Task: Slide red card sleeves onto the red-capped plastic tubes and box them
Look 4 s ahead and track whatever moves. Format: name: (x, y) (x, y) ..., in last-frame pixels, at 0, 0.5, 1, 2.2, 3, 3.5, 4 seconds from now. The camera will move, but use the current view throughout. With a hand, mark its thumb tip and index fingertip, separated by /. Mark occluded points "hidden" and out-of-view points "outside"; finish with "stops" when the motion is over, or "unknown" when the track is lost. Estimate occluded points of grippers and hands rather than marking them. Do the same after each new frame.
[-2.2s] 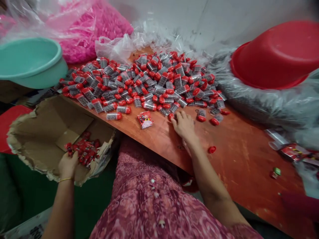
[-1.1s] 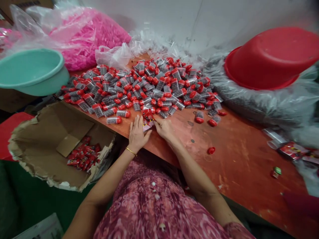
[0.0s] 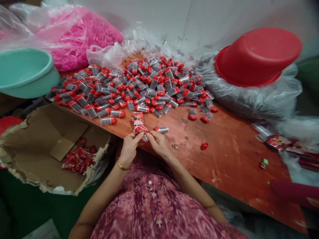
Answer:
red-capped plastic tube: (161, 130) (161, 131) (157, 145) (155, 141) (150, 135) (144, 133) (70, 157)
red card sleeve: (141, 129) (141, 130) (145, 133) (148, 135) (146, 131) (143, 131) (69, 156)
left hand: (145, 132)/(144, 133) (142, 127)/(141, 132) (147, 129)/(146, 134) (154, 136)/(151, 136) (152, 137)/(153, 139) (152, 135)/(152, 137) (75, 152)/(70, 153)
right hand: (148, 134)/(147, 140) (162, 134)/(162, 128) (163, 142)/(163, 160) (161, 136)/(159, 151) (156, 142)/(153, 151) (148, 140)/(153, 147) (186, 117)/(187, 112)

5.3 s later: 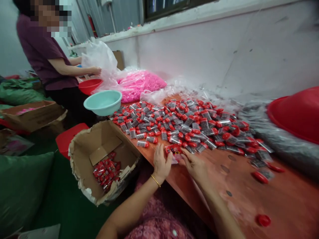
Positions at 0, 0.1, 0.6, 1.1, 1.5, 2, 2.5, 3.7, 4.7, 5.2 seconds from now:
red-capped plastic tube: hidden hidden (207, 174) (203, 176) (201, 177) (200, 186) (197, 186) (187, 173) (186, 167) (170, 162)
red card sleeve: (173, 152) (173, 150) (176, 157) (174, 159) (175, 160) (179, 166) (179, 169) (178, 162) (178, 162) (163, 161)
left hand: (170, 152)/(164, 143) (172, 150)/(172, 146) (184, 158)/(183, 161) (179, 157)/(176, 160) (179, 157)/(177, 161) (184, 162)/(182, 167) (184, 167)/(181, 170) (184, 163)/(186, 165) (188, 166)/(189, 167) (173, 166)/(171, 167)
right hand: (182, 154)/(178, 149) (181, 155)/(177, 154) (184, 157)/(182, 166) (196, 167)/(188, 163) (204, 179)/(199, 174) (203, 187)/(196, 187) (200, 186)/(196, 186) (186, 178)/(184, 172) (187, 177)/(188, 173) (177, 168)/(180, 170)

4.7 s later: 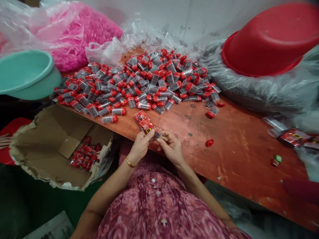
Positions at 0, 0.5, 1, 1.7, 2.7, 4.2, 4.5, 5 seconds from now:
red-capped plastic tube: (154, 131) (138, 132) (77, 150) hidden hidden hidden hidden hidden
red card sleeve: (150, 127) (137, 131) (77, 150) hidden hidden hidden hidden hidden
red-capped plastic tube: (212, 113) (212, 113) (196, 116) hidden hidden (161, 141) (159, 141) (167, 134)
red card sleeve: hidden hidden (143, 120) (144, 121) (147, 125) (148, 130) (145, 131) (150, 132)
left hand: (156, 129)/(158, 130) (143, 134)/(143, 135) (89, 141)/(86, 138) (146, 129)/(145, 120) (150, 125)/(150, 127) (149, 127)/(149, 132) (147, 127)/(146, 131) (152, 129)/(151, 133)
right hand: (157, 139)/(158, 134) (148, 134)/(152, 134) (197, 120)/(195, 114) (146, 121)/(150, 122) (150, 125)/(153, 134) (165, 146)/(161, 138) (165, 146)/(160, 139) (168, 136)/(166, 131)

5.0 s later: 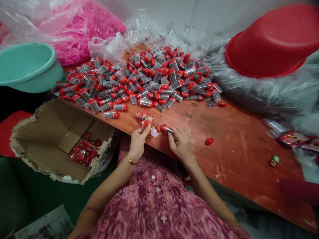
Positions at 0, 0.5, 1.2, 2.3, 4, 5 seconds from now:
red-capped plastic tube: (168, 130) (165, 128) (168, 130) (156, 134) (154, 130) (152, 128)
left hand: (153, 124)/(152, 129) (156, 127)/(155, 130) (147, 122)/(147, 128) (154, 127)/(153, 130) (151, 129)/(159, 136) (158, 128)/(158, 135)
right hand: (169, 133)/(166, 128) (161, 131)/(159, 130) (168, 133)/(171, 128) (157, 139)/(157, 129) (161, 135)/(156, 142) (158, 132)/(154, 137)

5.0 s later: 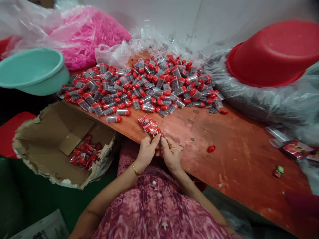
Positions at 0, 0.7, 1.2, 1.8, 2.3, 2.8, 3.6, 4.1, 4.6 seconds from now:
red-capped plastic tube: (155, 133) (133, 128) hidden hidden hidden hidden hidden hidden hidden
red card sleeve: (153, 130) (132, 127) hidden hidden hidden hidden hidden hidden hidden
red-capped plastic tube: hidden hidden (172, 104) (160, 127) hidden hidden (162, 130) (166, 146) (164, 145)
red card sleeve: hidden hidden (147, 124) (146, 122) (148, 121) (152, 120) (143, 125) (150, 130) (152, 131)
left hand: (161, 134)/(161, 141) (140, 128)/(141, 129) (103, 133)/(101, 130) (149, 128)/(151, 124) (148, 127)/(148, 121) (156, 127)/(154, 123) (144, 122)/(143, 127) (153, 127)/(153, 132) (156, 131)/(155, 131)
right hand: (161, 138)/(157, 143) (143, 134)/(147, 139) (171, 107)/(172, 103) (159, 126)/(160, 122) (155, 121)/(152, 124) (160, 120)/(159, 128) (166, 133)/(164, 131) (171, 143)/(168, 148) (168, 142)/(166, 148)

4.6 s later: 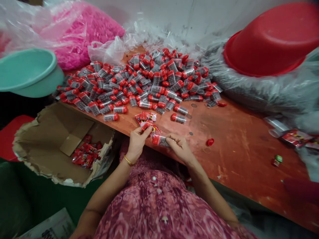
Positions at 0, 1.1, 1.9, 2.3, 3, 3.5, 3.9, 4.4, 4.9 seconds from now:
red-capped plastic tube: (161, 141) (152, 134) (145, 132) (74, 148) hidden hidden hidden hidden hidden
red card sleeve: (150, 128) (145, 129) (143, 129) (74, 147) hidden hidden hidden hidden hidden
red-capped plastic tube: (178, 118) (178, 118) (178, 118) (177, 117) (174, 124) stops
red card sleeve: hidden hidden hidden (145, 118) (147, 118) (146, 116) (150, 116) (153, 121) (151, 127)
left hand: (153, 127)/(152, 128) (156, 127)/(154, 127) (154, 131)/(154, 130) (86, 142)/(79, 142) (143, 120)/(143, 115) (148, 116)/(147, 117) (145, 115)/(144, 112) (152, 118)/(151, 123) (154, 127)/(154, 129)
right hand: (165, 138)/(164, 143) (158, 137)/(155, 136) (149, 138)/(154, 143) (177, 121)/(177, 116) (154, 119)/(151, 118) (150, 119)/(153, 122) (158, 118)/(156, 119) (158, 127)/(158, 120) (156, 129)/(155, 138)

